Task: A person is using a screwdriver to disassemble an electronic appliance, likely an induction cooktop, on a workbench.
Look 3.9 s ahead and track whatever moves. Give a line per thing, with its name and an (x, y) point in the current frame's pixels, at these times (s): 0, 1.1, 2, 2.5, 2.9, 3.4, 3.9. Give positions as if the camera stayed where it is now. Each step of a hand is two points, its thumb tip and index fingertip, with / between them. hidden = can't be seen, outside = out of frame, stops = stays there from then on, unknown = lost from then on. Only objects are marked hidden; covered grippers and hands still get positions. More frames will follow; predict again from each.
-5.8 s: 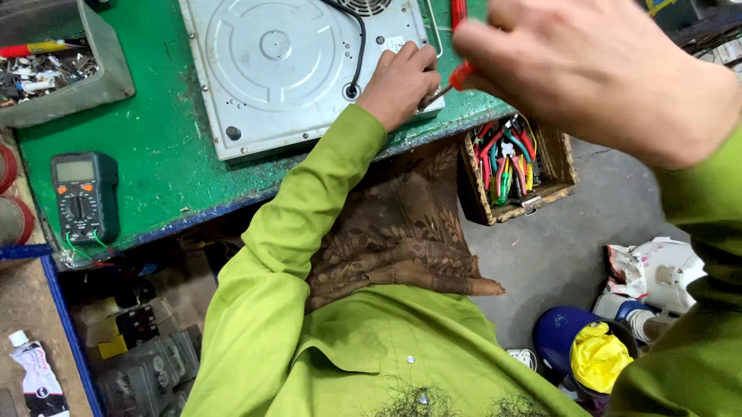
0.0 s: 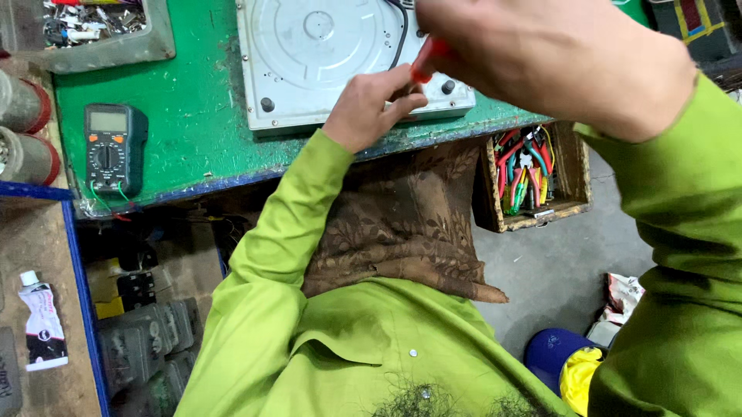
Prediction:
red translucent-handled screwdriver: (424, 65) (434, 84) (436, 83) (438, 63) (436, 68) (438, 76) (449, 84)
left hand: (422, 100)/(417, 91) (397, 91)/(400, 92) (397, 91)/(397, 95) (398, 92)/(400, 94) (401, 92)/(399, 95) (398, 91)/(398, 96) (385, 101)/(397, 98)
right hand: (429, 58)/(466, 46) (429, 70)/(470, 49) (432, 81)/(484, 52) (426, 64)/(476, 25) (471, 62)/(439, 56) (452, 91)/(445, 47) (485, 98)/(454, 88)

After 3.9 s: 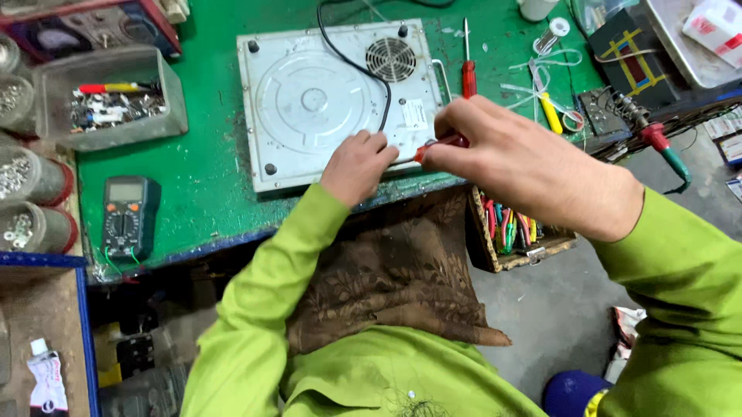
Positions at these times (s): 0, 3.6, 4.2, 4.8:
red translucent-handled screwdriver: (425, 152) hidden hidden (339, 122)
left hand: (374, 161)/(385, 157) (341, 161)/(345, 159) (341, 158)/(342, 154) (346, 161)/(350, 149)

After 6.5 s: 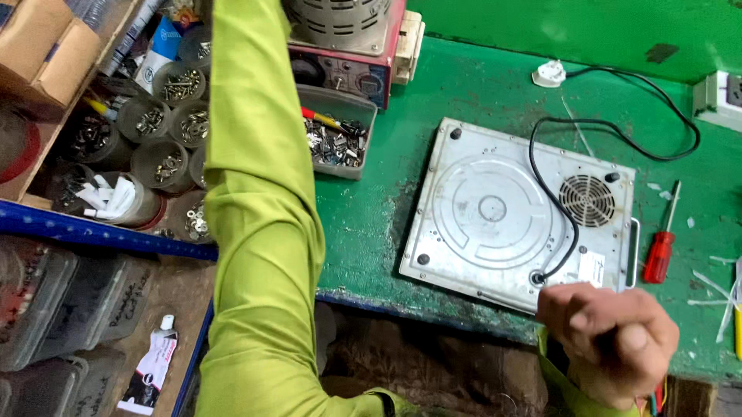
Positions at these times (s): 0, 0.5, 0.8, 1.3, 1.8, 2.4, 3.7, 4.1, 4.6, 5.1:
red translucent-handled screwdriver: (603, 342) (552, 319) (557, 357) (557, 361) (558, 365) (554, 358) (583, 338) (532, 299) (550, 323) outside
right hand: (632, 340)/(586, 333) (588, 273)/(582, 278) (599, 314)/(557, 300) (588, 340)/(540, 341) (569, 311)/(529, 304) (565, 298)/(519, 296) (547, 319)/(537, 280) (498, 310)/(509, 296) (521, 333)/(532, 315) outside

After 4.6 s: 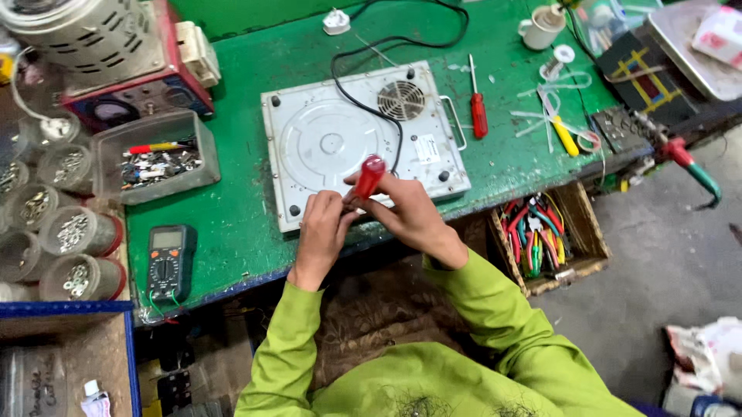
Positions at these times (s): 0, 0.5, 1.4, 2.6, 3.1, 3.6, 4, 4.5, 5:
red translucent-handled screwdriver: (366, 184) (567, 194) (318, 159) hidden (265, 230) (268, 211) (249, 217) (258, 218) (254, 221)
left hand: (358, 212)/(351, 209) (465, 161)/(466, 157) (329, 210)/(324, 192) (300, 217)/(302, 205) (302, 217)/(304, 212) (310, 212)/(297, 219) (300, 215)/(297, 213) (308, 216)/(301, 215) (298, 215)/(301, 205)
right hand: (353, 205)/(349, 185) (552, 205)/(537, 185) (308, 174)/(324, 130) (215, 194)/(227, 199) (216, 206)/(223, 217) (237, 181)/(247, 196) (217, 167)/(210, 173) (233, 181)/(208, 167) (207, 189)/(194, 195)

